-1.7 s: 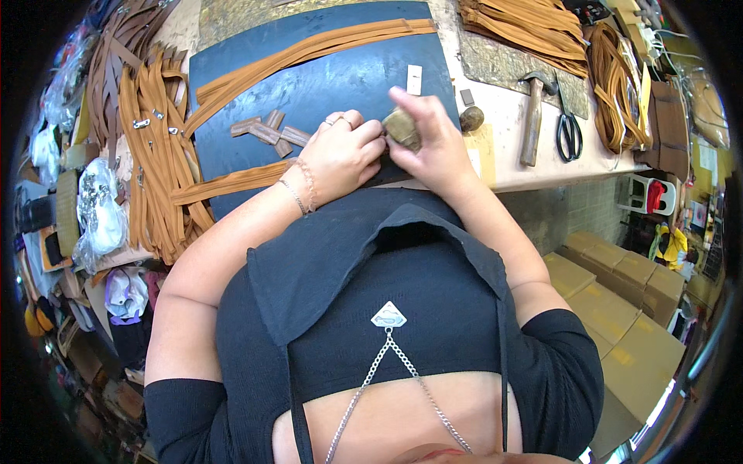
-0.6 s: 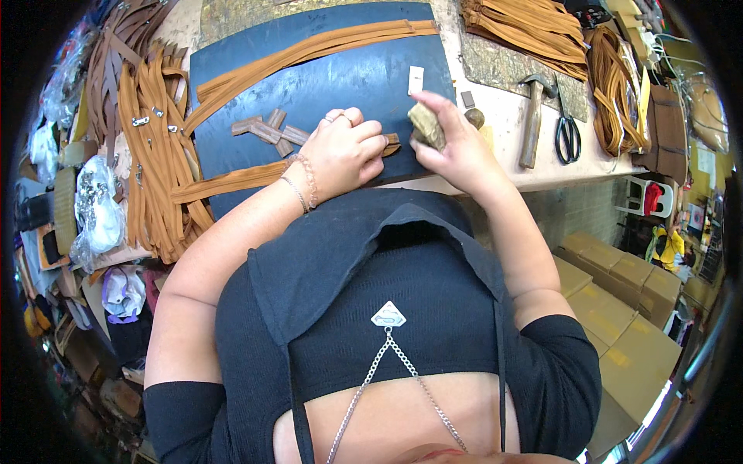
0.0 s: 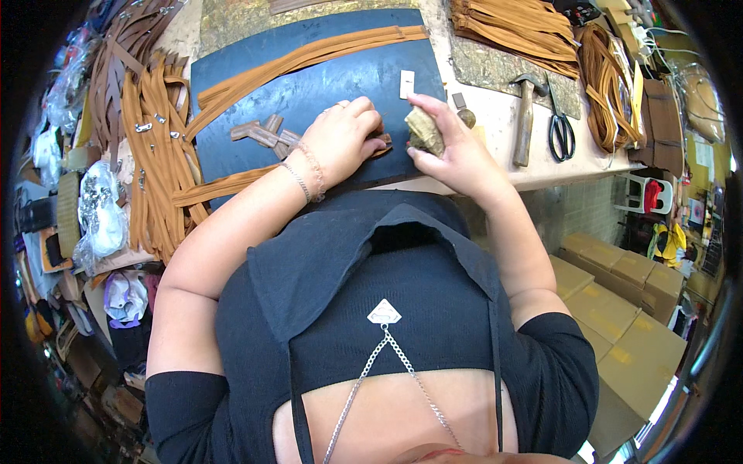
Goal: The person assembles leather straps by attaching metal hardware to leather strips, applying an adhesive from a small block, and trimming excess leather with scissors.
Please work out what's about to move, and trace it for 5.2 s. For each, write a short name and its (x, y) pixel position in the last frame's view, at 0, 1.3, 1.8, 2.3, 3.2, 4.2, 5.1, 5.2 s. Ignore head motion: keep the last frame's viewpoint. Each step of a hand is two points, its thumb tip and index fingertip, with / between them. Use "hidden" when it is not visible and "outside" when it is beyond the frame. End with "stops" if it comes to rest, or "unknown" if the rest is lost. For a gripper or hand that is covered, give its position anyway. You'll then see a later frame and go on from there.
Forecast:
glue-crusted bottle with red nozzle: (424, 130) (356, 123) (356, 118) (360, 113) (389, 104) (361, 131) (379, 127) (379, 126)
tan zipper strip: (244, 181) (218, 183) (224, 160) (226, 155) (226, 172) (228, 181) (318, 140) (306, 131)
left hand: (379, 144)/(375, 135) (324, 126)/(335, 123) (322, 134)/(332, 135) (329, 134)/(336, 134) (333, 133)/(342, 133) (326, 133)/(332, 136) (343, 135)/(356, 123) (341, 134)/(350, 127)
right hand: (414, 151)/(413, 98) (345, 138)/(381, 59) (345, 131)/(374, 58) (350, 126)/(380, 49) (361, 123)/(403, 54) (353, 138)/(383, 61) (400, 95)/(387, 69) (402, 92)/(390, 68)

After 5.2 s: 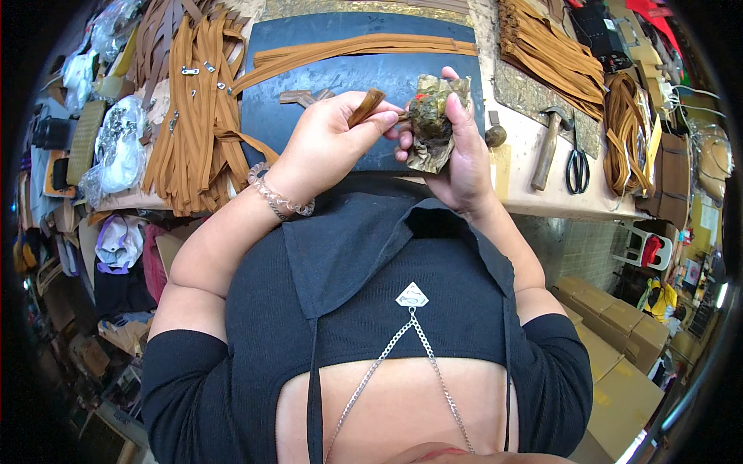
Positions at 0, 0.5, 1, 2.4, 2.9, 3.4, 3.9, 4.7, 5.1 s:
glue-crusted bottle with red nozzle: (433, 118) (544, 109) (536, 123) stops
tan zipper strip: (362, 109) (356, 110) (365, 106) (373, 166) (377, 160) (405, 128) (573, 257) (457, 165) (392, 132)
left hand: (396, 119)/(401, 116) (392, 122)/(394, 123) (387, 119)/(385, 113) (387, 146)/(386, 145) (392, 115)/(386, 142) (412, 86)/(424, 89) (269, 65)/(267, 63) (161, 102)/(157, 98) (332, 129)/(328, 107)
right hand: (456, 95)/(444, 74) (528, 103)/(561, 92) (404, 124)/(411, 108) (408, 149)/(402, 151) (402, 154)/(404, 150) (423, 128)/(456, 83) (688, 289)/(681, 276) (447, 133)/(435, 123) (374, 151)/(366, 122)

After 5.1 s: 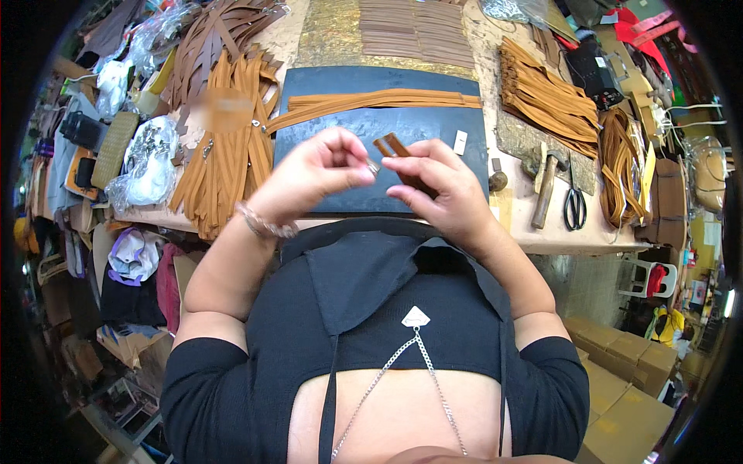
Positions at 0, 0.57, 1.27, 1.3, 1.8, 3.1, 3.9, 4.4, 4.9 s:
tan zipper strip: (412, 176) (427, 184) (415, 190) (415, 188) (415, 197) (429, 207) (436, 225) (433, 226) (430, 228)
small metal zipper slider: (373, 167) (379, 166) (398, 184) (398, 185) (402, 194) (417, 204) (421, 221) (422, 225) (419, 213)
left hand: (361, 171)/(358, 152) (373, 168)/(372, 167) unknown
right hand: (396, 192)/(391, 167) (422, 197)/(411, 180) (427, 211)/(416, 197) (427, 211)/(416, 197) (433, 212)/(416, 205) (431, 210)/(441, 198) (442, 236)/(445, 223) (441, 228)/(443, 219) (434, 221)/(437, 205)

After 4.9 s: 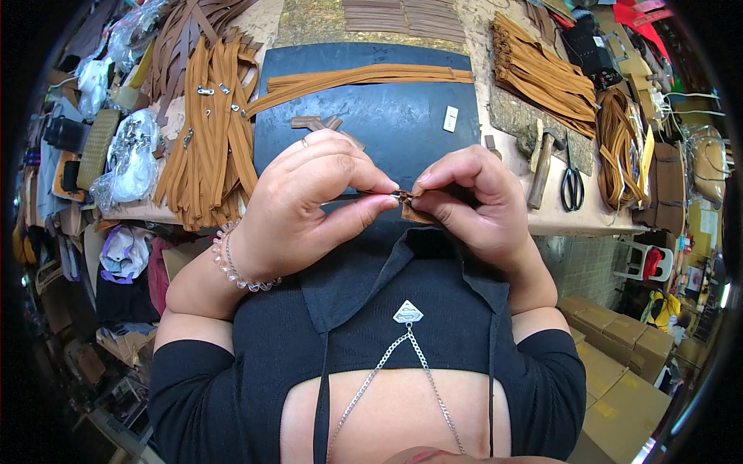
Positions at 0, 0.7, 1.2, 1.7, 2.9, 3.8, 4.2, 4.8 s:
tan zipper strip: (417, 211) (421, 214) (415, 202) hidden (403, 237) (413, 231) (414, 217) (416, 197)
small metal zipper slider: (403, 196) (408, 200) (402, 188) (405, 202) (393, 228) (408, 228) (404, 230) (390, 198)
left hand: (382, 207)/(381, 189) (386, 211)/(383, 196) (387, 200)/(388, 182) (392, 215)/(390, 203) (378, 242)/(374, 226) (380, 237)/(397, 222) (376, 236)/(393, 218) (379, 193)/(380, 197)

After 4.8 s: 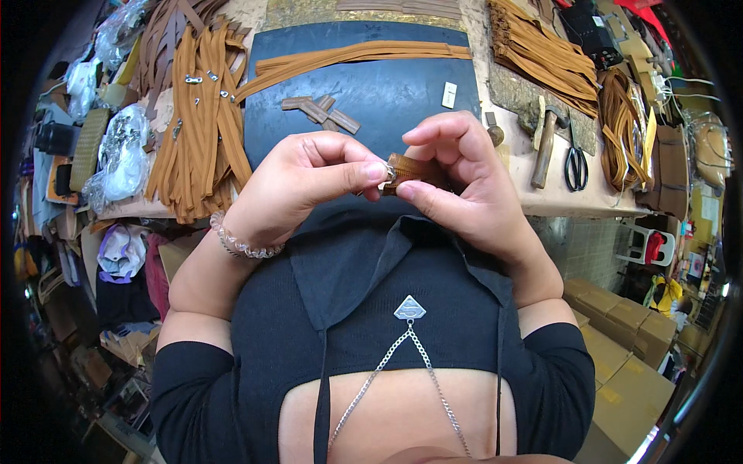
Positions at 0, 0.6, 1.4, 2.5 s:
tan zipper strip: (416, 173) (409, 152) (416, 164) (414, 155)
small metal zipper slider: (388, 175) (395, 156) (398, 167) (398, 159)
left hand: (375, 169)/(377, 175) (372, 150)/(377, 165) (374, 157)/(380, 170) (376, 159)/(379, 171)
right hand: (404, 191)/(411, 133) (406, 174)/(421, 160) (406, 184)/(429, 178) (395, 180)/(414, 176)

